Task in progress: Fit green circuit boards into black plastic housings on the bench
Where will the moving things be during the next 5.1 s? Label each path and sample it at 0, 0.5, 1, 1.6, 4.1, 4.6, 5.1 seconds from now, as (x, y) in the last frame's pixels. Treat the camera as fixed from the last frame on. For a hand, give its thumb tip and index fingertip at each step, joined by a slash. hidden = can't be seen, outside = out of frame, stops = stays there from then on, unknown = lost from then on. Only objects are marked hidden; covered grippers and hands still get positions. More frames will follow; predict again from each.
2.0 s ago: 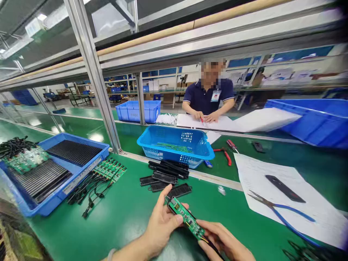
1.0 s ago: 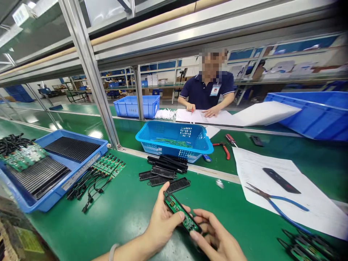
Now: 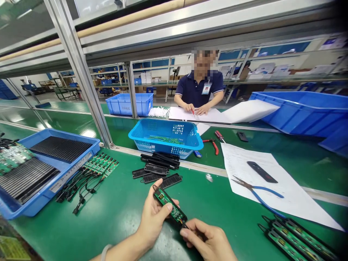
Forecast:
green circuit board in black housing: (170, 206) (170, 207) (176, 232) (177, 239) (249, 224) stops
black plastic housing: hidden hidden hidden hidden (154, 174) (172, 208) (177, 205)
left hand: (173, 203)/(160, 182) (173, 205)/(162, 182) (179, 234)/(181, 205) (180, 247)/(189, 220) (149, 183)/(152, 171) (168, 199)/(173, 195) (174, 209)/(162, 177)
right hand: (181, 226)/(189, 243) (181, 220)/(179, 230) (185, 226)/(179, 219) (186, 232)/(179, 232) unknown

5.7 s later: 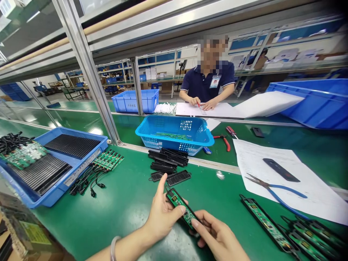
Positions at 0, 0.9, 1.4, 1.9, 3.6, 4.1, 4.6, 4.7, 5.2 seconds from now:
green circuit board with cable: (182, 209) (179, 201) (181, 204) (183, 204) (177, 236) outside (198, 244) (208, 228) (256, 234)
black plastic housing: (183, 208) (180, 201) (182, 204) (184, 205) (180, 236) outside (199, 244) (210, 228) (255, 235)
left hand: (188, 207)/(164, 176) (182, 197)/(171, 184) (183, 201)/(172, 186) (185, 202)/(174, 186) (188, 227)/(183, 205) (197, 234)/(192, 222) (188, 211)/(187, 208) (187, 208)/(186, 200) (190, 212)/(189, 202)
right hand: (191, 219)/(191, 224) (190, 222)/(196, 233) (189, 226)/(186, 220) (189, 222)/(197, 234) (216, 179)/(216, 184) unknown

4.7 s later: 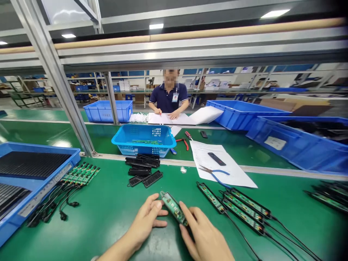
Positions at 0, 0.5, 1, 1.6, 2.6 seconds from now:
green circuit board with cable: (174, 208) (203, 205) (238, 225) (245, 235) (245, 235)
black plastic housing: (175, 208) (203, 206) (237, 227) (245, 237) (245, 237)
left hand: (161, 202)/(161, 197) (164, 205)/(164, 199) (166, 207)/(165, 201) (169, 212)/(166, 203) (170, 215)/(167, 204)
right hand: (185, 224)/(181, 203) (211, 218)/(206, 206) (247, 237)/(240, 223) (235, 219)/(243, 200) (240, 233)/(241, 212)

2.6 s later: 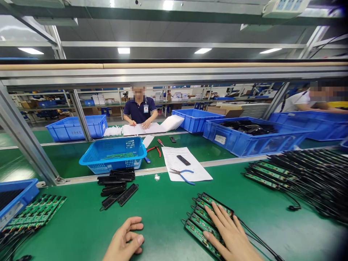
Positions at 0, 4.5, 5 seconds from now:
panel of green circuit boards with cables: (38, 212) (125, 219) (128, 241)
left hand: (141, 233)/(142, 220) (137, 231)/(137, 227) (137, 253)/(139, 225)
right hand: (206, 229)/(205, 207) (143, 213)/(133, 221) (137, 240)/(139, 246)

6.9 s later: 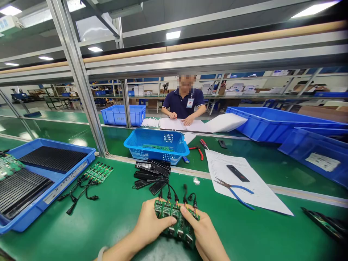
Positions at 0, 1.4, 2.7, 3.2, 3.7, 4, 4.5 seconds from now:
panel of green circuit boards with cables: (176, 220) (177, 226) (116, 178) (112, 188) stops
panel of green circuit boards with cables: (99, 172) (99, 172) (99, 172) (100, 173) (145, 170) (181, 228) (174, 224)
left hand: (176, 221)/(174, 211) (176, 223)/(174, 226) (101, 190)/(106, 187) (95, 182)/(92, 180) (118, 160)/(128, 160) (161, 192)/(169, 192) (175, 219)/(174, 209)
right hand: (181, 207)/(175, 206) (173, 213)/(170, 211) unknown

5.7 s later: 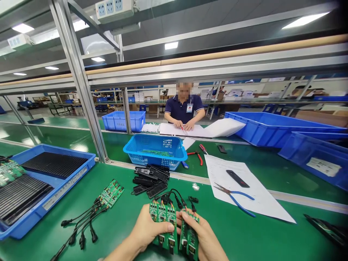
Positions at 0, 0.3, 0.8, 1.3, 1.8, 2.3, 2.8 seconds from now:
panel of green circuit boards with cables: (173, 228) (174, 233) (175, 224) (176, 229) (176, 234) (182, 234) (190, 226)
left hand: (179, 228)/(178, 212) (179, 232)/(179, 219) (172, 224)/(173, 228) (179, 232)/(175, 224) (176, 231)/(171, 225) (182, 233)/(184, 224) (184, 223)/(186, 222)
right hand: (180, 210)/(177, 212) (174, 216)/(168, 213) (176, 216)/(174, 215) (177, 213)/(172, 208) (172, 218)/(169, 213) (179, 220)/(177, 218) (185, 214)/(183, 210)

